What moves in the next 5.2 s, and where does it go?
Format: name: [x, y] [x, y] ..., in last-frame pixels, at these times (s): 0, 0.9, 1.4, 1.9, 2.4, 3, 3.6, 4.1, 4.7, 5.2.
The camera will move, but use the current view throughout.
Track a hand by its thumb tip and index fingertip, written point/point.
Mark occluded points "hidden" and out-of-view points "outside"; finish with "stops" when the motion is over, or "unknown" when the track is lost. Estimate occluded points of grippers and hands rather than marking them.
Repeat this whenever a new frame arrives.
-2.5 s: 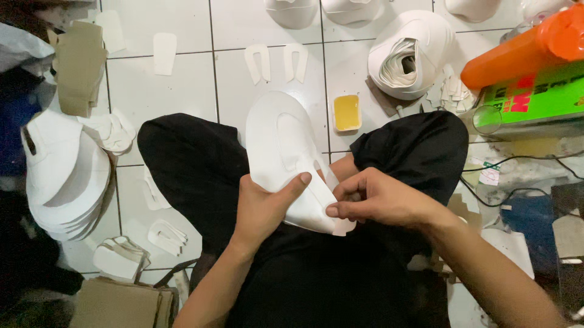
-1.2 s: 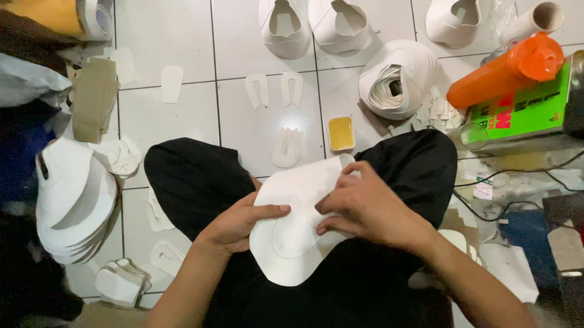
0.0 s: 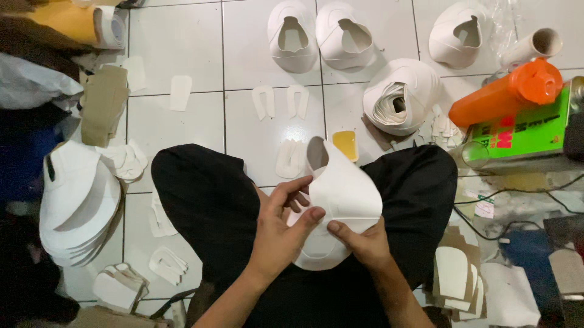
white shoe upper: [336, 205] [335, 224] [334, 222] [344, 214] [373, 189] [342, 199] [335, 202] [338, 165] outside [459, 17]
left hand: [323, 215]/[311, 184] [332, 225]/[325, 215] [331, 230]/[315, 225] [336, 232]/[319, 223] [310, 216]/[330, 232] [350, 215]/[323, 197] [320, 187]/[348, 181] [298, 136]/[340, 138] [241, 190]/[248, 185] [295, 105]/[288, 83]
right hand: [333, 230]/[339, 206] [329, 220]/[337, 230] [325, 213]/[340, 221] [343, 207]/[349, 197] [400, 212]/[399, 191] [354, 221]/[357, 201] [372, 171]/[374, 160] [370, 158]/[371, 153] [468, 16]/[473, 19] [447, 36]/[458, 25]

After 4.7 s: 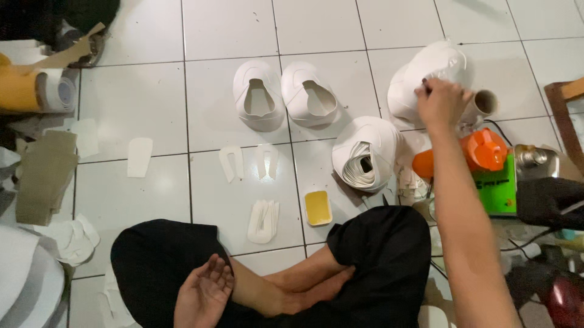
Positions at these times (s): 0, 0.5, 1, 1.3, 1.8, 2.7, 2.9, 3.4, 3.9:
white shoe upper: [433, 71] [411, 89] [413, 108] stops
white shoe upper: [258, 95] [258, 95] [218, 107] [164, 292] outside outside outside [181, 300] outside
white U-shaped eyelet piece: [232, 162] [232, 162] [232, 162] [232, 162] [232, 163] [284, 281] [287, 272] [306, 285] outside
left hand: [208, 270]/[216, 262] [264, 179]/[255, 157] [199, 119]/[201, 108] outside [232, 163]/[232, 153] [271, 302]/[279, 307] [204, 318]/[206, 279] [167, 277]/[145, 271] [263, 319]/[259, 325]
right hand: [419, 92]/[424, 94] [404, 112]/[412, 104] [364, 252]/[362, 247] [298, 283]/[294, 278] [276, 278]/[272, 274] [302, 306]/[308, 241] [284, 304]/[282, 291] [303, 312]/[300, 308] outside

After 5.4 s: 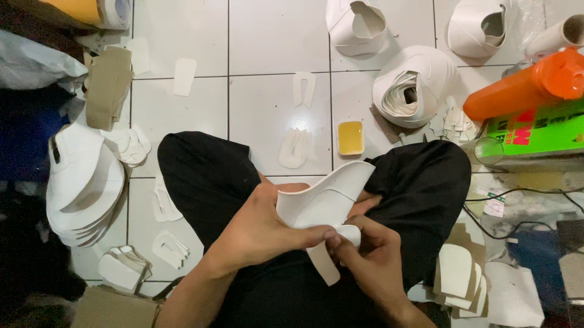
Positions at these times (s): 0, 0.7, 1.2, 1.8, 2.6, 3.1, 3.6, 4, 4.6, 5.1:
white shoe upper: [321, 200] [318, 223] [322, 218] [326, 211] [318, 209] [317, 221] [321, 220] [322, 218] [319, 224] [324, 221]
white U-shaped eyelet piece: [332, 248] [360, 234] [372, 233] [366, 232] [348, 238] [338, 240] [343, 241] [340, 246] [336, 247] [349, 234]
left hand: [332, 238]/[332, 217] [307, 235]/[323, 223] [323, 234]/[327, 221] [329, 243]/[328, 235] [325, 246]/[319, 220] [322, 253]/[314, 243] [326, 258]/[324, 243] [327, 263]/[314, 251] [324, 264]/[318, 246] [331, 251]/[327, 225]
right hand: [332, 239]/[340, 252] [352, 251]/[352, 239] [340, 239]/[342, 238] [339, 242]/[344, 236] [331, 246]/[345, 241] [344, 251]/[362, 249] [346, 250]/[370, 251] [351, 252]/[370, 252] [351, 245]/[358, 242] [390, 231]/[354, 215]

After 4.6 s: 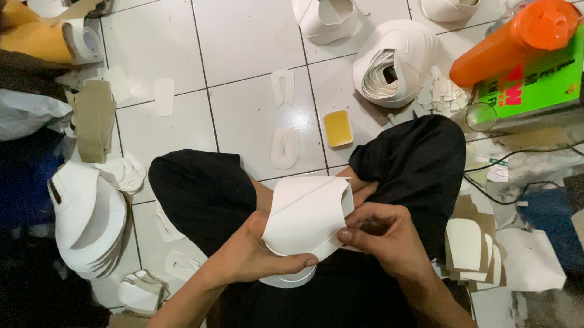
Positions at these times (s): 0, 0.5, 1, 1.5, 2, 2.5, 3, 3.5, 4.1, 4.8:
white shoe upper: [304, 226] [307, 223] [308, 224] [310, 225] [312, 224] [313, 216] [310, 213] [297, 218] [293, 186] [292, 192]
white U-shaped eyelet piece: [328, 245] [335, 231] [335, 213] [333, 211] [333, 213] [340, 216] [334, 224] [326, 212] [316, 198] [315, 201]
left hand: [312, 266]/[305, 249] [319, 251]/[314, 225] [321, 246]/[324, 229] [322, 236]/[326, 220] [316, 233]/[318, 222] [315, 238]/[313, 220] [304, 246]/[301, 236] [310, 212]/[310, 206] [294, 203]/[284, 180] [292, 204]/[286, 233]
right hand: [342, 241]/[349, 237] [372, 224]/[341, 210] [322, 238]/[322, 210] [324, 234]/[323, 189] [321, 240]/[319, 232] [323, 233]/[319, 212] [352, 213]/[361, 222] [353, 261]/[327, 219] [318, 224]/[337, 186] [329, 223]/[318, 205]

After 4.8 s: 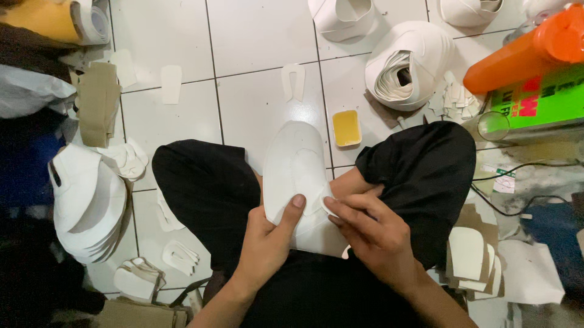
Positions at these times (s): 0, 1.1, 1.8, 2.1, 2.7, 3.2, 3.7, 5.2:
white shoe upper: [302, 191] [311, 183] [307, 189] [307, 179] [301, 168] [297, 167] [298, 175] [320, 186]
white U-shaped eyelet piece: [325, 202] [343, 210] [344, 215] [344, 210] [336, 196] [329, 189] stops
left hand: [301, 204]/[294, 232] [320, 188]/[313, 191] [326, 200]/[305, 181] [329, 198]/[311, 177] [331, 197]/[300, 172] [326, 187]/[297, 167] [308, 173]/[298, 178] [309, 202]/[314, 177]
right hand: [339, 226]/[329, 207] [333, 199]/[338, 194] [331, 204]/[336, 198] [335, 204]/[336, 197] [336, 211]/[337, 200] [339, 212]/[337, 206] [337, 220]/[340, 217] [341, 196]/[343, 176]

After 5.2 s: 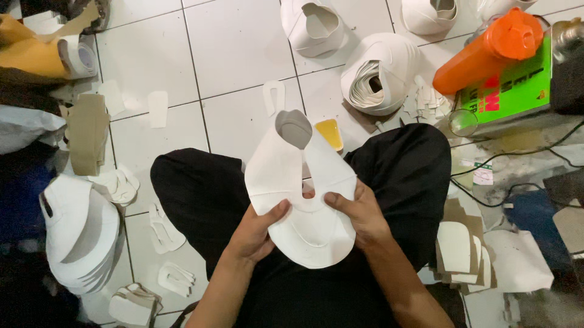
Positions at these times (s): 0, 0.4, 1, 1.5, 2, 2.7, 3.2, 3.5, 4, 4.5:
white shoe upper: [302, 191] [306, 192] [316, 212] [321, 212] [321, 219] [310, 214] [316, 213] [320, 213] [313, 218] [320, 197]
white U-shaped eyelet piece: [308, 193] [310, 201] [298, 205] [301, 215] [303, 208] [290, 207] [297, 200] [297, 203] [290, 204] hidden
left hand: [292, 207]/[296, 183] [309, 208]/[298, 188] [312, 216]/[307, 217] [298, 205]/[301, 205] [305, 209]/[307, 203] [302, 196]/[298, 209] [315, 228]/[301, 227] [306, 233]/[303, 228] [304, 240]/[295, 234] [306, 217]/[295, 219]
right hand: [323, 199]/[324, 181] [321, 210]/[325, 192] [313, 233]/[331, 191] [316, 239]/[326, 212] [323, 225]/[326, 206] [297, 230]/[315, 234] [304, 213]/[323, 216] [300, 222]/[316, 214] [302, 218]/[313, 200] [382, 166]/[325, 173]

